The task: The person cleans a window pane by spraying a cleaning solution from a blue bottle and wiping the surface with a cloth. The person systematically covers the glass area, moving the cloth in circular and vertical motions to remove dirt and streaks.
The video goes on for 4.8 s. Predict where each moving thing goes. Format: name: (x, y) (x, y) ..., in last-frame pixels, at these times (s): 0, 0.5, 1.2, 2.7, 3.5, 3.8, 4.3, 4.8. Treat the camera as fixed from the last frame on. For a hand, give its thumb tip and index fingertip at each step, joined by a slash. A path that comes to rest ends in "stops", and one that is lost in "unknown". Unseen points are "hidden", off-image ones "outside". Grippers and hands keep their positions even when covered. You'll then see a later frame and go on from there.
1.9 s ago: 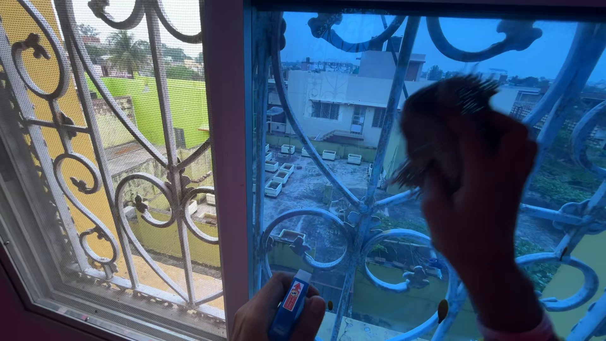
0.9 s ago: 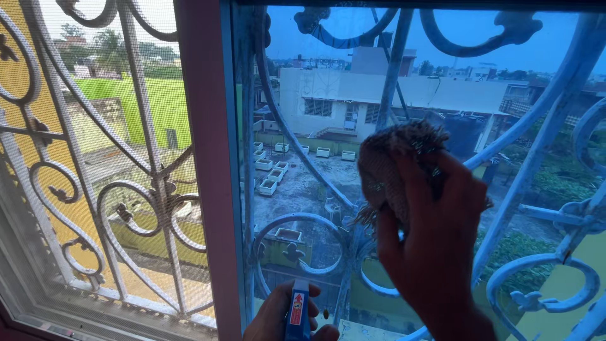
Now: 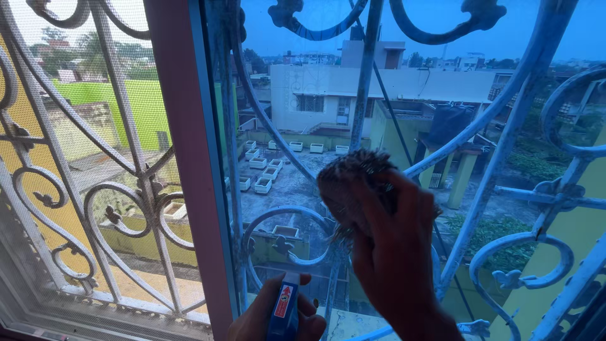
spray bottle with blue trigger head: (283, 311) (287, 308) (280, 296) (254, 290) (242, 291) (229, 280) (213, 257) (207, 238)
frayed brown cloth: (360, 191) (459, 102) (348, 155) (346, 141) (311, 210) (310, 170) (309, 62) (289, 121)
left hand: (322, 310)/(304, 272) (323, 312)/(307, 269) (318, 288)/(301, 258) (286, 276)/(268, 269) (267, 281)/(266, 268) (252, 264)/(261, 266) (228, 227)/(249, 255) (229, 204)/(247, 221)
right hand: (363, 234)/(355, 178) (450, 153)/(458, 95) (351, 198)/(336, 150) (348, 188)/(331, 140) (318, 243)/(288, 221) (321, 206)/(287, 177) (314, 108)/(280, 62) (282, 170)/(263, 128)

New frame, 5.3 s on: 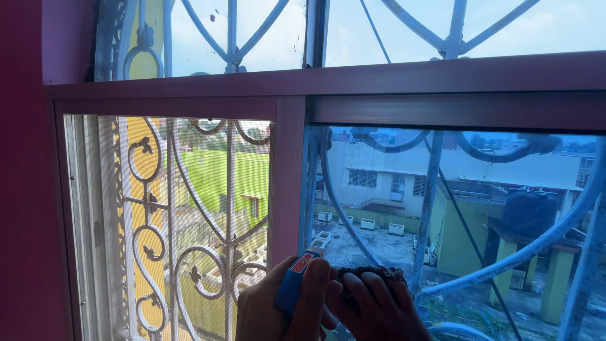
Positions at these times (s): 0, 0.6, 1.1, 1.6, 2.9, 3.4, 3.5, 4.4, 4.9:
spray bottle with blue trigger head: (294, 286) (295, 260) (310, 208) (307, 205) (298, 207) (301, 196) (300, 195) (308, 199) (360, 202)
frayed brown cloth: (365, 284) (351, 217) (360, 135) (358, 152) (422, 152) (446, 113) (435, 112) (353, 113) (467, 113)
left hand: (324, 264)/(328, 275) (323, 238)/(320, 273) (340, 181)/(340, 226) (336, 180)/(338, 217) (327, 178)/(312, 236) (333, 171)/(331, 217) (331, 169)/(329, 218) (339, 171)/(337, 221) (397, 174)/(386, 226)
right hand: (343, 306)/(333, 285) (349, 248)/(328, 213) (364, 166)/(351, 129) (362, 184)/(343, 152) (430, 190)/(403, 152) (437, 151)/(431, 111) (426, 151)/(414, 108) (356, 145)/(340, 113) (451, 150)/(450, 107)

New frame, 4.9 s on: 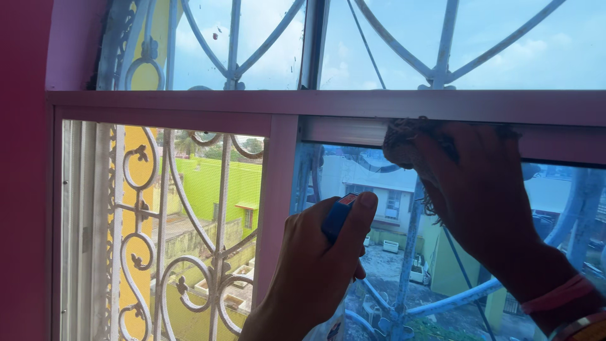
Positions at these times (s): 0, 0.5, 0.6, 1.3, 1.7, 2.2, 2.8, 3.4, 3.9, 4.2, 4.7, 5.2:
spray bottle with blue trigger head: (337, 220) (349, 221) (347, 219) (315, 209) (305, 207) (303, 199) (363, 205) (386, 208) (339, 200) (307, 200) (303, 195) (336, 202)
frayed brown cloth: (436, 145) (502, 149) (499, 141) (421, 99) (369, 97) (369, 105) (465, 111) (538, 117) (466, 113) (408, 107) (356, 101) (397, 108)
left hand: (369, 197)/(360, 243) (389, 218)/(379, 224) (386, 223)/(372, 231) (347, 208)/(344, 210) (340, 204)/(336, 217) (339, 198)/(333, 209) (401, 206)/(390, 220) (429, 212)/(418, 221) (377, 204)/(368, 211) (342, 203)/(333, 215) (336, 200)/(326, 210) (372, 202)/(357, 221)
right hand: (422, 176)/(421, 139) (503, 170)/(493, 136) (498, 163)/(490, 130) (395, 134)/(386, 88) (363, 132)/(342, 86) (364, 131)/(341, 91) (433, 140)/(430, 96) (494, 151)/(500, 98) (439, 143)/(427, 94) (389, 141)/(370, 88) (347, 125)/(329, 84) (372, 141)/(364, 91)

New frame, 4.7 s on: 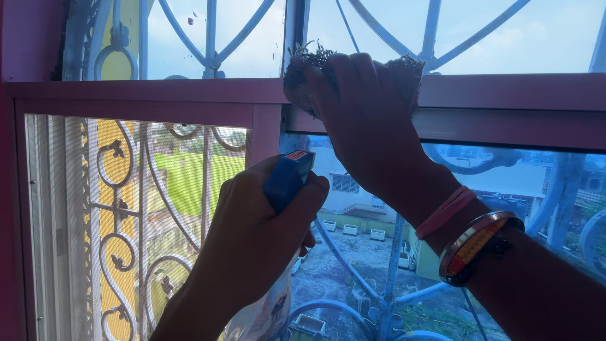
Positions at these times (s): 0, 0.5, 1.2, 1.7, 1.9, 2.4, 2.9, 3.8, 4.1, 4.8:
spray bottle with blue trigger head: (287, 183) (322, 189) (398, 200) (377, 196) (367, 194) (318, 190) (312, 196) (374, 211) (408, 221) (421, 226)
frayed brown cloth: (343, 83) (385, 91) (526, 100) (535, 109) (491, 103) (401, 98) (375, 99) (461, 114) (509, 131) (576, 150)
left hand: (322, 188)/(312, 198) (359, 189)/(344, 210) (436, 207)/(412, 226) (413, 199)/(398, 221) (404, 196)/(389, 217) (353, 191)/(342, 208) (345, 199)/(332, 219) (405, 216)/(383, 231) (443, 228)/(420, 248) (455, 237)/(436, 251)
right hand: (333, 109)/(314, 65) (360, 126)/(351, 71) (486, 133)/(498, 75) (492, 129)/(515, 78) (450, 130)/(458, 77) (365, 123)/(368, 71) (338, 122)/(351, 86) (442, 125)/(452, 95) (512, 128)/(527, 105) (578, 141)/(593, 121)

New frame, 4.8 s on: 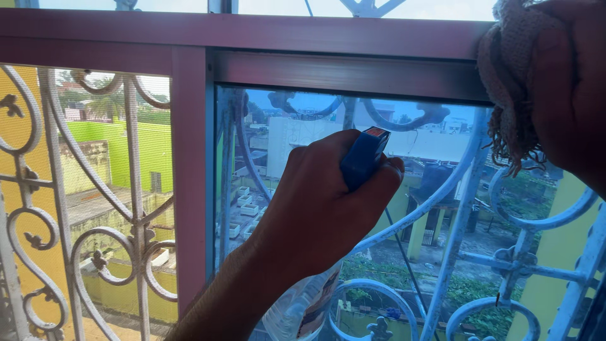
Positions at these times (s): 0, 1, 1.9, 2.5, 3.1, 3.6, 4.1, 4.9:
spray bottle with blue trigger head: (363, 160) (324, 158) (252, 177) (223, 183) (127, 221) hidden hidden hidden
frayed brown cloth: (516, 76) (411, 55) (384, 72) (502, 106) (530, 118) (513, 112) (497, 106) (456, 87)
left hand: (395, 169)/(377, 186) (358, 160)/(332, 184) (298, 179)/(289, 161) (265, 182)/(274, 188) (182, 197)/(181, 135) (117, 226)/(121, 176) (102, 236)/(104, 183) (76, 242)/(73, 181)
right hand: (519, 65)/(535, 43) (412, 61)/(420, 27) (392, 59)/(403, 42) (490, 83)/(514, 66) (530, 109)/(554, 87) unknown

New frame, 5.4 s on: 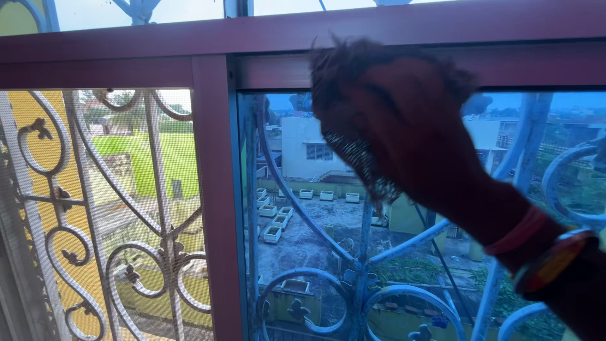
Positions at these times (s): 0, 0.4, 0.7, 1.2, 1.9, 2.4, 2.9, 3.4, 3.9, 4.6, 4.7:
spray bottle with blue trigger head: hidden (84, 291) (189, 272) (255, 255) (228, 251) (206, 274) (234, 276) (256, 262) (250, 277) (294, 273) (291, 275)
frayed brown cloth: (374, 109) (307, 141) (359, 143) (513, 141) (439, 159) (315, 188) (342, 189) (495, 187) (538, 219) (436, 230) (413, 233)
left hand: (112, 265)/(101, 202) (142, 276)/(113, 206) (229, 279)/(192, 198) (285, 265)/(267, 196) (265, 245)/(262, 221) (214, 267)/(239, 234) (275, 293)/(246, 226) (261, 249)/(278, 231) (251, 257)/(269, 231) (306, 284)/(303, 228) (302, 287)/(302, 230)
right hand: (359, 128)/(353, 88) (295, 164)/(285, 143) (343, 165)/(335, 134) (489, 146)/(488, 115) (415, 171)/(413, 142) (303, 225)/(292, 181) (330, 228)/(316, 185) (466, 207)/(469, 165) (511, 228)/(530, 190) (414, 250)/(416, 211) (392, 252)/(391, 214)

